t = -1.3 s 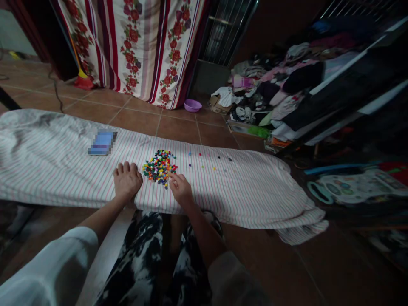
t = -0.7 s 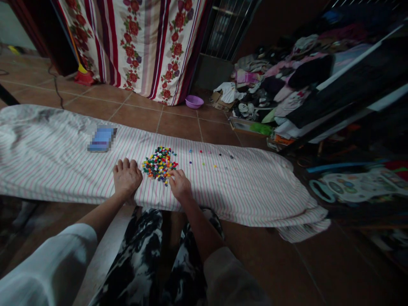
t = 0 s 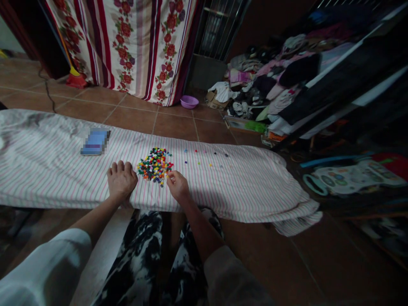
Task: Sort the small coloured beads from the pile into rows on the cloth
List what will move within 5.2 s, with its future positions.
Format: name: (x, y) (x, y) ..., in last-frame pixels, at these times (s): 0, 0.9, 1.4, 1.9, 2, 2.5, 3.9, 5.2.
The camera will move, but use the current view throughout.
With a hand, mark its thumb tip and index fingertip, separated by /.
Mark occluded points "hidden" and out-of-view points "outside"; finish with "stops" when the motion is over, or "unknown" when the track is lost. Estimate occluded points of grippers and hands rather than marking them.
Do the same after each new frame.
yellow bead: (168, 173) (171, 174) (175, 174) (178, 174) (178, 175) (201, 166) (212, 167) (211, 168)
right hand: (169, 178)/(167, 177) (172, 176)/(169, 174) (176, 177)/(173, 174) (177, 177)/(176, 174) (178, 177)/(176, 174) (201, 169)/(200, 167) (213, 168)/(211, 166) (167, 178)/(163, 175)

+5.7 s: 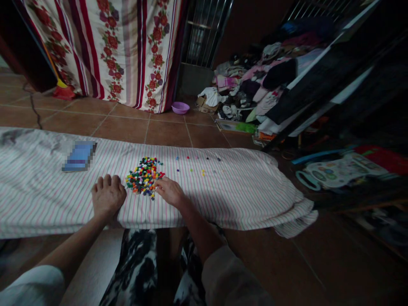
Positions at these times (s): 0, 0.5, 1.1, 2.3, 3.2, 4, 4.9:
white bead: hidden (156, 184) (177, 179) (178, 183) hidden hidden hidden
right hand: (156, 189)/(154, 188) (158, 190)/(154, 189) (182, 185)/(176, 182) (182, 186)/(176, 183) (155, 183)/(152, 182) (156, 183)/(153, 183) (164, 181)/(158, 179)

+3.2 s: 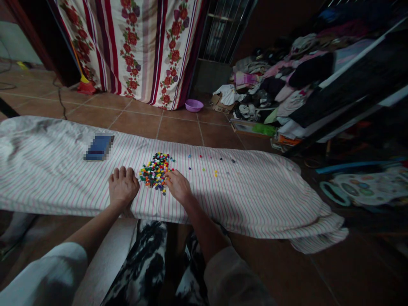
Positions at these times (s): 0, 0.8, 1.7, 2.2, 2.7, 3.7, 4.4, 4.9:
beige bead: hidden hidden (172, 174) (217, 168) (245, 176) (240, 174) stops
right hand: (167, 179)/(164, 178) (168, 179)/(165, 179) (176, 178)/(170, 176) (217, 170)/(214, 166) (245, 181)/(242, 173) (242, 179)/(244, 171) (219, 169)/(216, 163) (174, 176)/(171, 177)

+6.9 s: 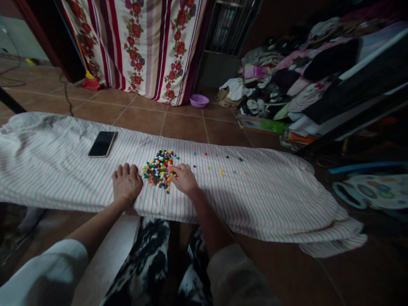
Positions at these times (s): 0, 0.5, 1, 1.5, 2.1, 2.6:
left hand: (138, 174)/(136, 170) (138, 174)/(136, 171) (138, 174)/(136, 170) (138, 174)/(136, 170) (137, 179)/(135, 176) (139, 186)/(135, 174)
right hand: (172, 175)/(170, 173) (170, 174)/(168, 174) (170, 172)/(168, 173) (188, 169)/(187, 168) (226, 198)/(222, 194) (219, 198)/(213, 193)

